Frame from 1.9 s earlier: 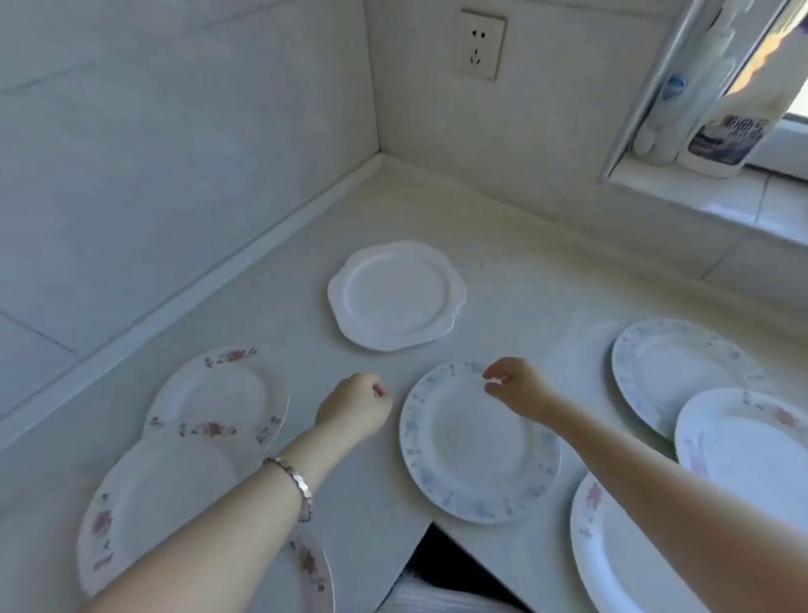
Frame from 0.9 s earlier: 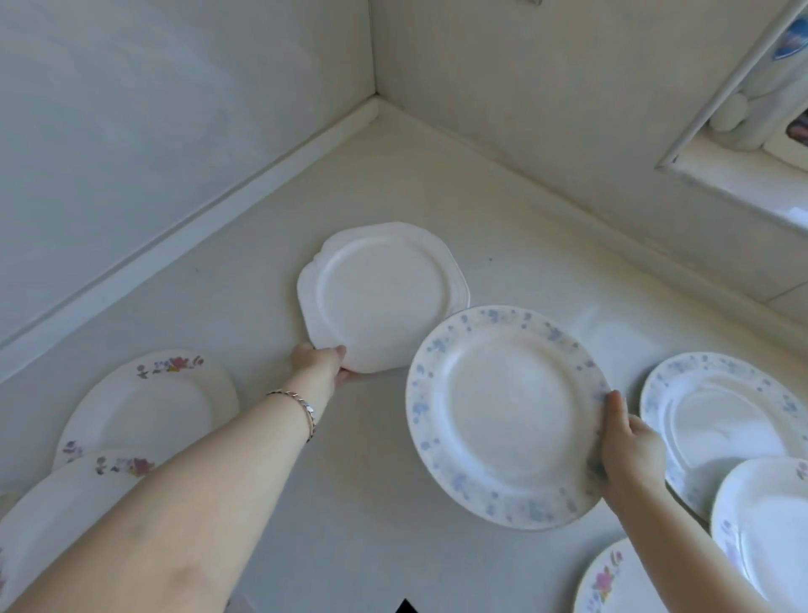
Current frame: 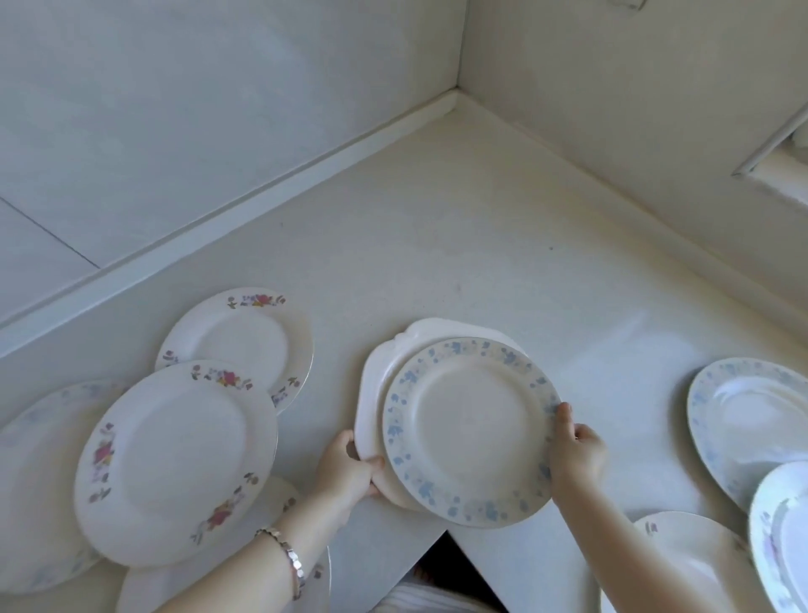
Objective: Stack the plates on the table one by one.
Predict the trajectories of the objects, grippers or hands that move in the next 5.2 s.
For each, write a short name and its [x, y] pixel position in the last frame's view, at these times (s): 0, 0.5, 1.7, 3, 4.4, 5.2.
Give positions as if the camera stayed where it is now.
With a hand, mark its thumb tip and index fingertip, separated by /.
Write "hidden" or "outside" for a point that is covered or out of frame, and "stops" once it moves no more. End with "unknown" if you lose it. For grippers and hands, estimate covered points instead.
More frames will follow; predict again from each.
blue-patterned plate: [472, 431] [457, 418] [449, 423] hidden hidden hidden
pink floral plate: [177, 461] [177, 461] [193, 445] [457, 424] hidden hidden
pink floral plate: [236, 349] [236, 349] [236, 349] [236, 349] [469, 424] [457, 418]
left hand: [379, 458]/[376, 446] [381, 461]/[375, 451] [131, 484]/[107, 506] [392, 393]/[362, 402] [398, 439]/[398, 437] [386, 380]/[382, 373]
right hand: [570, 404]/[568, 444] [510, 413]/[536, 406] [410, 449]/[403, 443] [516, 417]/[538, 400] [531, 415]/[551, 397] [516, 412]/[545, 391]

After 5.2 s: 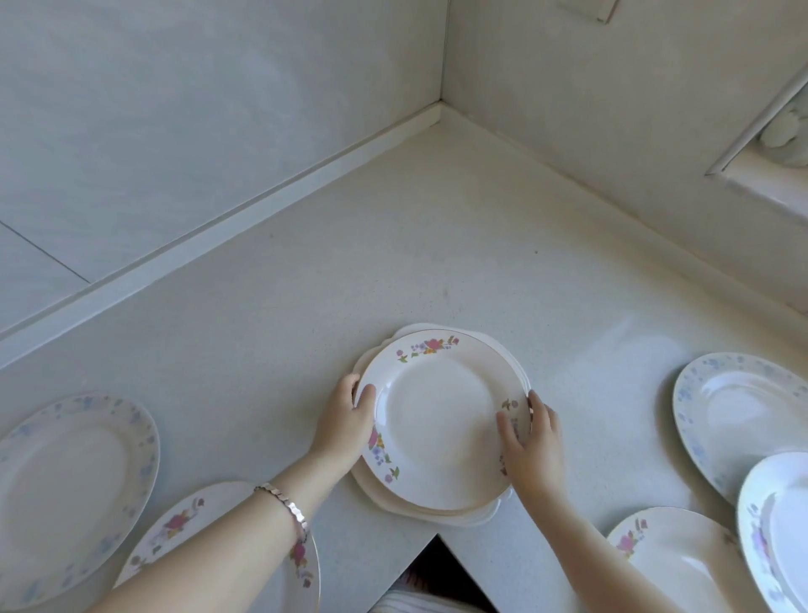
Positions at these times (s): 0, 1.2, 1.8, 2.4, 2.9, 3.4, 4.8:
pink floral plate: [443, 420] [429, 429] [429, 429] hidden hidden hidden hidden
pink floral plate: [217, 573] outside [258, 478] [456, 438] [445, 423] [431, 429] hidden
blue-patterned plate: [63, 499] [63, 499] [63, 499] [63, 499] [63, 499] [55, 496] [443, 425]
left hand: [372, 384]/[369, 377] [58, 566]/[78, 560] [171, 463]/[191, 503] [371, 399]/[364, 406] [374, 408]/[362, 402] [99, 528]/[94, 518] [364, 444]/[356, 445]
right hand: [502, 412]/[531, 391] [251, 503]/[276, 488] [363, 395]/[363, 400] [525, 415]/[535, 439] [508, 403]/[529, 399] [315, 442]/[312, 440] [504, 399]/[522, 384]

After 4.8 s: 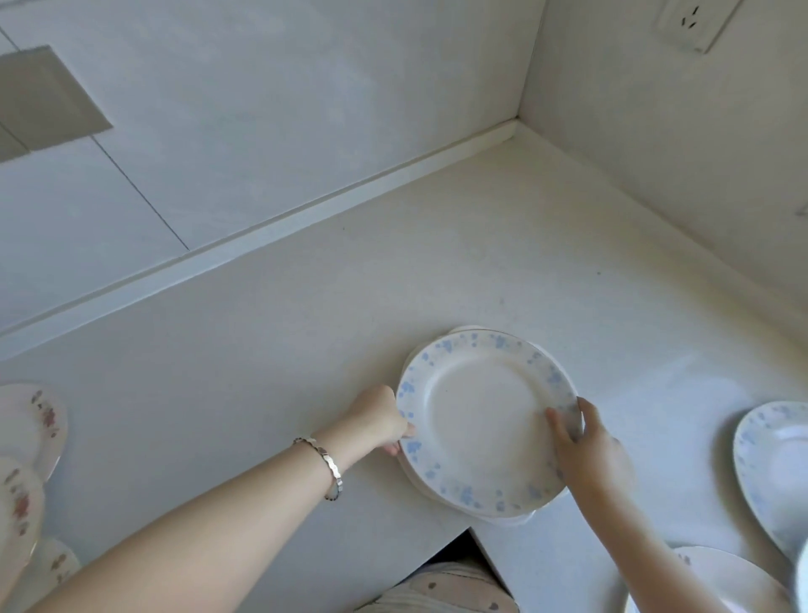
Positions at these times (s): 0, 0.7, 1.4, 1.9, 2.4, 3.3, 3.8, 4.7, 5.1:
blue-patterned plate: [489, 423] [493, 417] [493, 406] [493, 406] [493, 406] [493, 406] [493, 406] hidden hidden
pink floral plate: [6, 531] [6, 531] [6, 531] [41, 532] [97, 451] [288, 438] [520, 409] [494, 417] [493, 421]
pink floral plate: [35, 579] [35, 579] [35, 579] [35, 579] outside outside [266, 347] [324, 332] [437, 370]
left hand: [412, 428]/[402, 428] [414, 416]/[408, 382] [86, 493]/[93, 492] outside outside outside [180, 350]/[193, 399] [238, 323]/[238, 371] [343, 329]/[349, 355]
right hand: [553, 408]/[573, 398] [550, 409]/[573, 399] [196, 466]/[201, 458] [7, 527]/[26, 536] [82, 444]/[73, 457] [334, 413]/[326, 440] [599, 400]/[603, 416] [571, 408]/[569, 432] [533, 336]/[521, 347]

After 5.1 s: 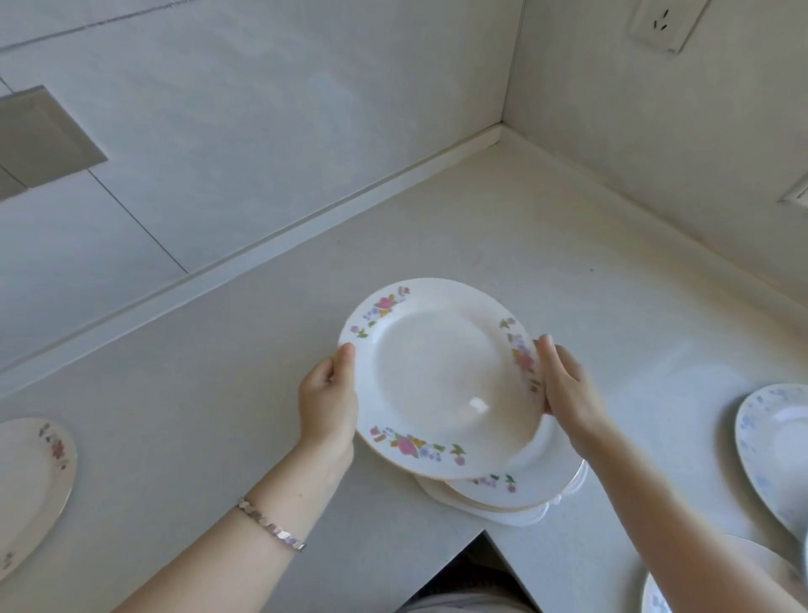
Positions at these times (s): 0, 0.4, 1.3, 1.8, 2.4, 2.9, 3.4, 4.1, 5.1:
pink floral plate: [442, 378] [500, 422] stops
pink floral plate: [13, 495] [13, 495] [13, 495] [13, 495] [13, 495] [13, 495] [30, 488] [33, 502] [432, 431]
blue-patterned plate: outside outside outside outside outside outside outside outside [140, 392]
left hand: [347, 344]/[355, 369] [415, 382]/[404, 409] [413, 374]/[418, 356] [414, 384]/[422, 367] [218, 471]/[235, 458] outside outside outside [55, 430]/[46, 454]
right hand: [533, 338]/[522, 349] [560, 398]/[573, 383] [581, 390]/[571, 373] [579, 402]/[568, 380] [358, 438]/[355, 429] [65, 553]/[83, 541] [25, 509]/[48, 503] [53, 523]/[44, 520] [522, 441]/[512, 447]

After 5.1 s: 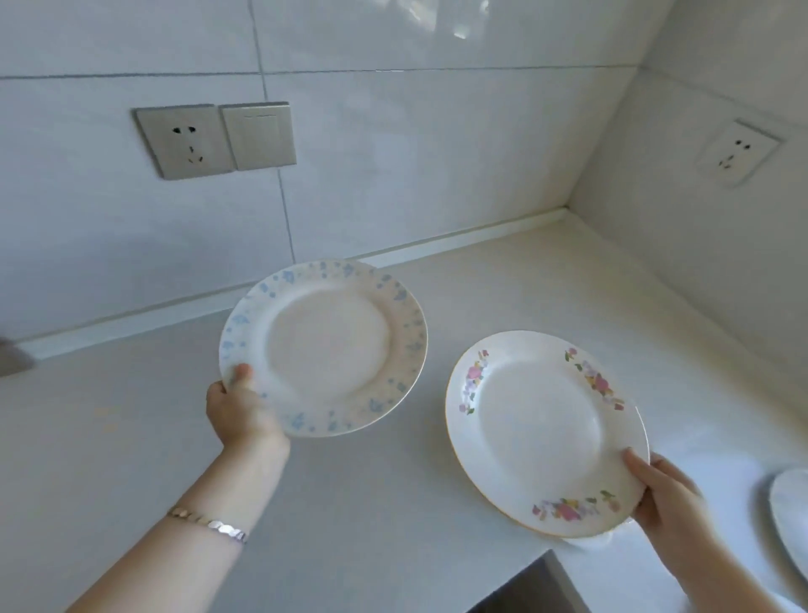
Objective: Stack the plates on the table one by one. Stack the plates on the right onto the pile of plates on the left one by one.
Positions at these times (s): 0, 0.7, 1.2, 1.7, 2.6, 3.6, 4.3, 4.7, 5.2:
pink floral plate: [547, 434] [610, 450] [581, 445] [585, 444] hidden hidden hidden hidden hidden
blue-patterned plate: [323, 348] [531, 325] [565, 328] [589, 419] [577, 445] [577, 437] stops
left hand: [243, 364]/[249, 380] [470, 324]/[486, 335] [505, 313]/[518, 321] [528, 370]/[535, 379] [514, 382]/[513, 390] [717, 452]/[716, 465] [804, 573]/[786, 581] [748, 602]/[743, 612] [729, 465]/[744, 489]
right hand: [622, 455]/[614, 458] [671, 478]/[670, 483] [642, 469]/[644, 473] [652, 421]/[658, 413] [645, 436]/[647, 428] [807, 559]/[783, 533] outside outside outside

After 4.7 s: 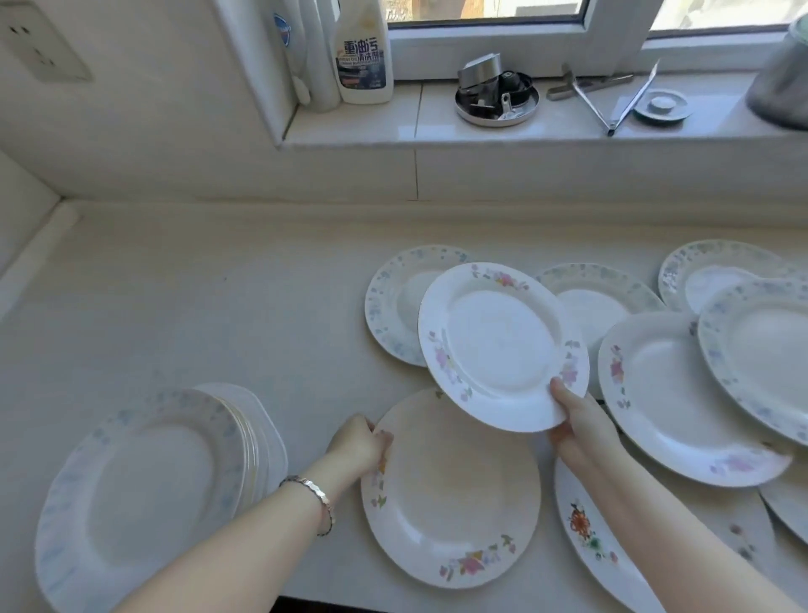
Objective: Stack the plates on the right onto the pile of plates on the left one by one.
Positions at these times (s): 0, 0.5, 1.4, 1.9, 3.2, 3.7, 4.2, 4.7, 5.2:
pink floral plate: [451, 487] [291, 480] [112, 514] [140, 506] hidden hidden hidden hidden hidden
pink floral plate: [504, 346] [434, 336] [232, 401] [163, 481] [156, 500] [156, 500] [156, 500] hidden hidden
blue-patterned plate: [423, 303] [423, 303] [423, 303] [423, 303] [433, 304] [269, 323] [167, 482] [154, 501] [142, 501]
left hand: [386, 432]/[382, 450] [228, 407]/[227, 435] [28, 525]/[16, 566] [11, 512]/[32, 493] [113, 425]/[107, 406] [108, 422]/[105, 407] [29, 436]/[76, 424] [32, 484]/[73, 465] outside/[75, 499]
right hand: [543, 380]/[542, 369] [505, 360]/[494, 338] [306, 397]/[308, 372] [246, 439]/[238, 430] [419, 338]/[414, 338] [290, 376]/[304, 363] [231, 491]/[232, 481] [202, 469]/[236, 448] [196, 434]/[195, 444]

